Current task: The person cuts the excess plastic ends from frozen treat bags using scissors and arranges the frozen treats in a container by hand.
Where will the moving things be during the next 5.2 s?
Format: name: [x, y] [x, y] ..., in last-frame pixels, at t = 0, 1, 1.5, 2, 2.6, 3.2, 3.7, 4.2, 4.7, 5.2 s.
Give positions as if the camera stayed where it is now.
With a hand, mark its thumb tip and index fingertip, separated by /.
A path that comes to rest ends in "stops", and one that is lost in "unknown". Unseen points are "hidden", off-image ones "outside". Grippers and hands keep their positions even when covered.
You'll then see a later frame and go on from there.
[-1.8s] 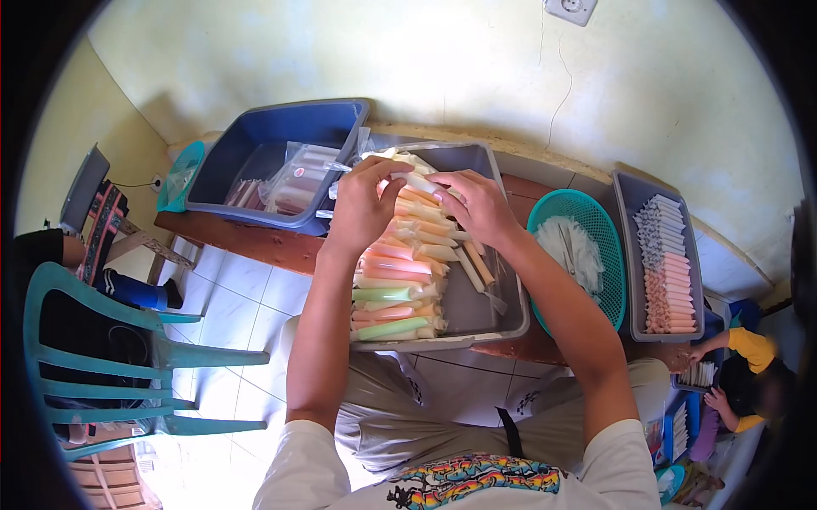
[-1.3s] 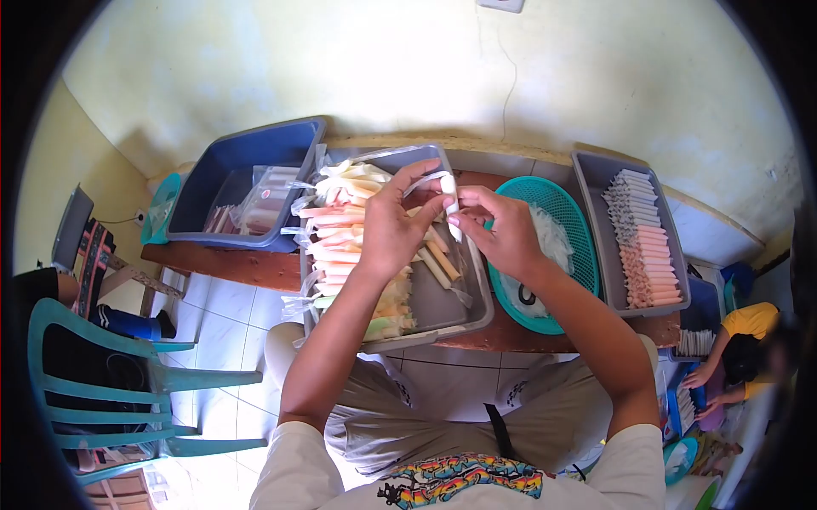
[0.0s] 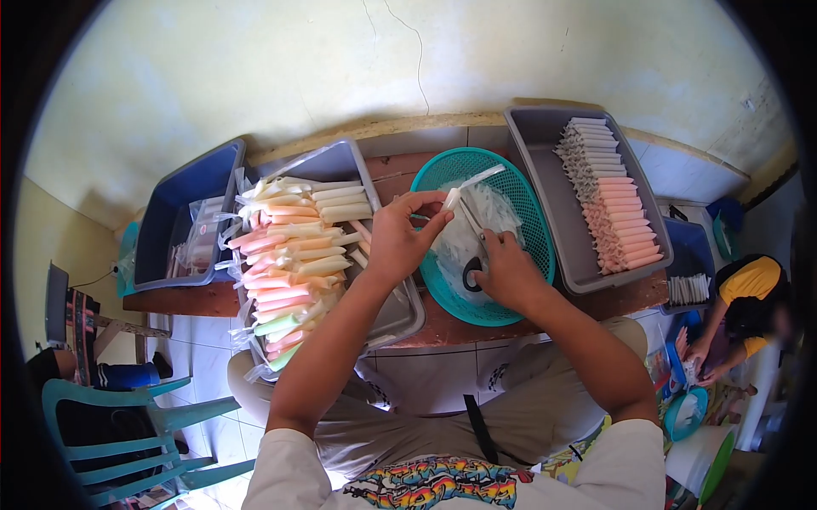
white frozen treat tube: [442, 213] [414, 196] [430, 211] [432, 218] [433, 223] [435, 223] [434, 224] [434, 223] stops
black-handled scissors: [480, 250] [498, 246] [483, 248] [479, 242] [476, 252] [477, 253] [479, 255] [483, 253] [490, 244] [475, 249]
left hand: [449, 216]/[445, 197] [421, 198]/[418, 180] [436, 216]/[438, 194] [441, 224]/[441, 202] [441, 229]/[444, 210] [440, 232]/[445, 213] [438, 232]/[444, 213] [437, 232]/[443, 214] [438, 231]/[443, 213] [435, 225]/[440, 200]
right hand: [477, 276]/[490, 230] [487, 286]/[494, 218] [468, 284]/[474, 214] [462, 276]/[475, 212] [458, 279]/[474, 224] [460, 273]/[473, 223] [460, 277]/[474, 228] [462, 273]/[478, 225] [481, 276]/[491, 230] [469, 270]/[479, 230]

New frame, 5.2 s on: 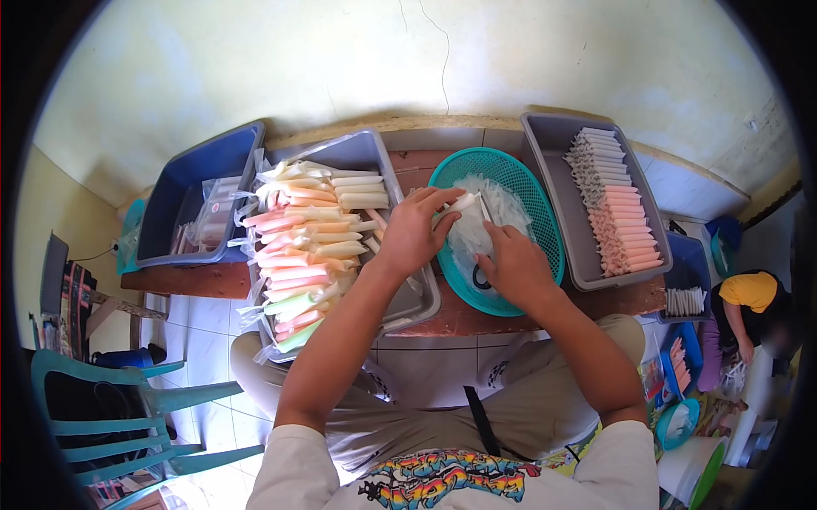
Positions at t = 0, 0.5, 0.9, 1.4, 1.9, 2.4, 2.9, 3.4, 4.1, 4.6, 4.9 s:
white frozen treat tube: [454, 208] [422, 188] [344, 191] [337, 185] hidden hidden hidden hidden hidden hidden hidden
orange frozen treat tube: hidden hidden hidden hidden hidden hidden hidden [307, 193] [297, 192] [292, 194] [278, 204]
left hand: [455, 216]/[462, 191] [427, 194]/[416, 150] [336, 191]/[327, 167] [322, 202]/[323, 177] [335, 214]/[331, 197] [335, 217]/[332, 201] [326, 207]/[329, 189] [284, 194]/[290, 183] [283, 198]/[286, 183] [284, 200]/[284, 186] [265, 212]/[266, 199]
right hand: [483, 262]/[494, 225] [424, 221]/[435, 191] [353, 201]/[355, 188] [357, 183]/[356, 179] [361, 187]/[360, 181] [362, 193]/[363, 183] [359, 192]/[354, 182] [329, 193]/[324, 182] [313, 195]/[310, 184] [303, 197]/[298, 188] [284, 208]/[278, 197]

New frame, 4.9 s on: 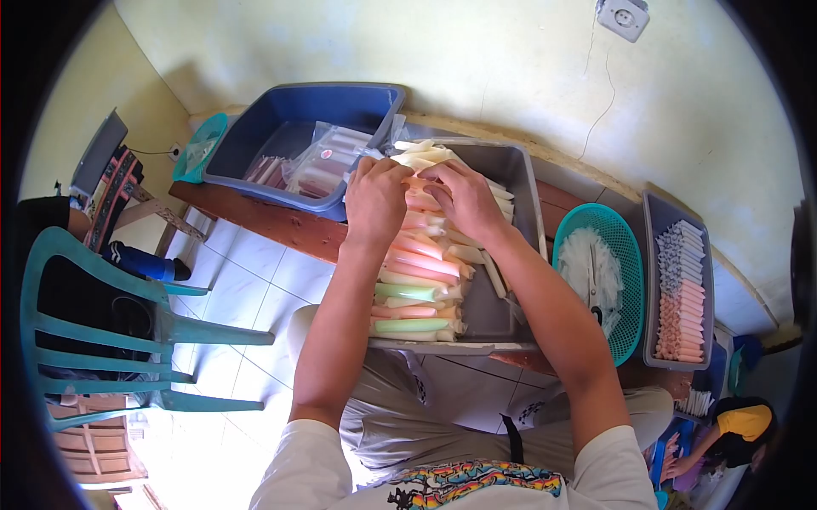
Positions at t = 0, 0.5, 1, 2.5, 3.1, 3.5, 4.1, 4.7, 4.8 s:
orange frozen treat tube: hidden hidden [434, 189] [426, 175] [400, 178] [412, 178] stops
left hand: [401, 184]/[408, 172] [391, 186]/[401, 176] [417, 185]/[424, 178] [400, 172]/[402, 161] [382, 176]/[380, 171] [386, 175]/[385, 166] [428, 197]/[428, 190] [426, 192]/[429, 184] [424, 190]/[427, 181]
right hand: [427, 189]/[425, 175] [441, 179]/[438, 174] [450, 194]/[447, 187] [445, 183]/[447, 171] [421, 183]/[418, 174] [444, 179]/[443, 165] [464, 215]/[462, 202] [463, 201]/[464, 187] [460, 196]/[461, 183]

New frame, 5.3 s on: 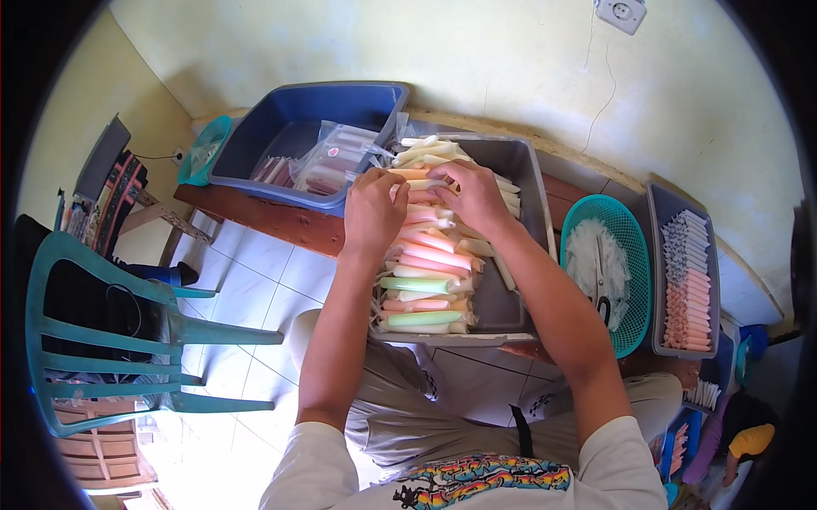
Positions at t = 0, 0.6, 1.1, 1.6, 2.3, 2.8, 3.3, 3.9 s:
left hand: [403, 186]/[399, 179] [428, 199]/[421, 188] [449, 223]/[446, 207] [453, 221]/[447, 207] [451, 222]/[447, 205] [451, 220]/[448, 202] stops
right hand: [431, 189]/[432, 172] [480, 186]/[486, 173] [492, 241]/[486, 209] [481, 246]/[483, 212] [477, 250]/[476, 211] [476, 241]/[470, 206] [474, 241]/[467, 205] [498, 233]/[491, 197]

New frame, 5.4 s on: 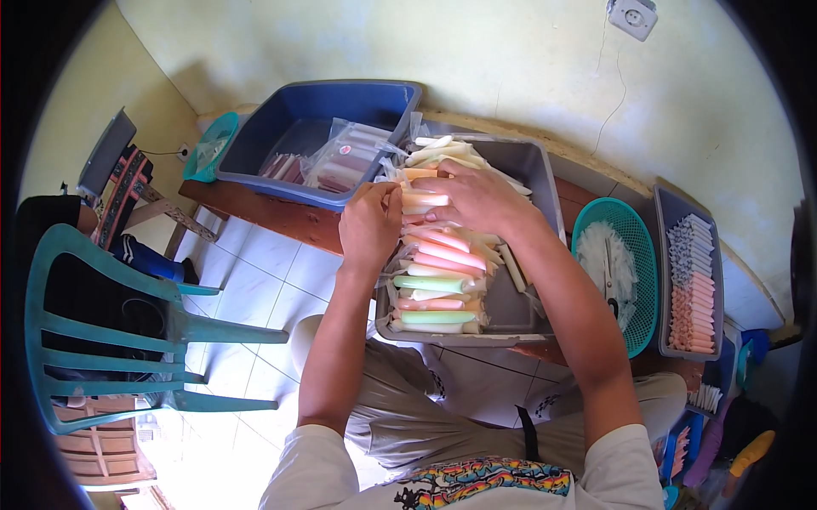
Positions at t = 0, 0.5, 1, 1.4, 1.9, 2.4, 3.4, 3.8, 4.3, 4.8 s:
small bunch of pale orange treat tubes: [424, 200] [431, 205] [436, 205] [437, 208] stops
left hand: [397, 192]/[393, 188] [394, 194]/[395, 192] [407, 183]/[401, 164] [418, 192]/[412, 173] [418, 191]/[414, 177] [417, 191]/[414, 177] [437, 204]/[425, 177] unknown
right hand: [430, 213]/[415, 183] [443, 177]/[457, 155] [466, 166]/[474, 164] [441, 168]/[468, 162] [505, 185]/[493, 198] [494, 205]/[481, 216] [499, 211]/[486, 214] [493, 218]/[490, 206] [475, 230]/[471, 226] [477, 240]/[471, 229]

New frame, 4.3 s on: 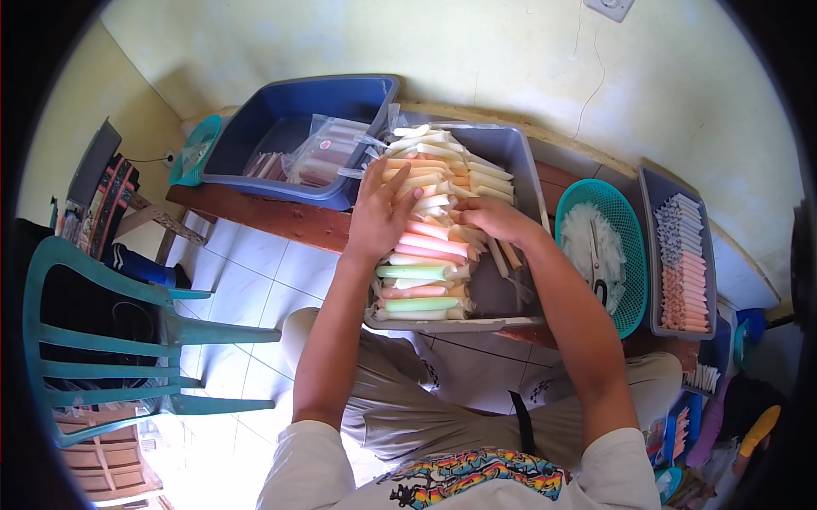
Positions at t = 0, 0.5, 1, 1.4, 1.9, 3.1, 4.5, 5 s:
handful of orange and cream treat tubes: [465, 222] [465, 221] [466, 223] [468, 224] [471, 224] [503, 217] [403, 211] [412, 209]
right hand: [456, 216]/[453, 213] [459, 226]/[453, 216] [459, 227]/[451, 214] [464, 242]/[453, 216] [475, 245]/[461, 219] [505, 240]/[500, 200] [414, 232]/[392, 189] [416, 227]/[407, 186]

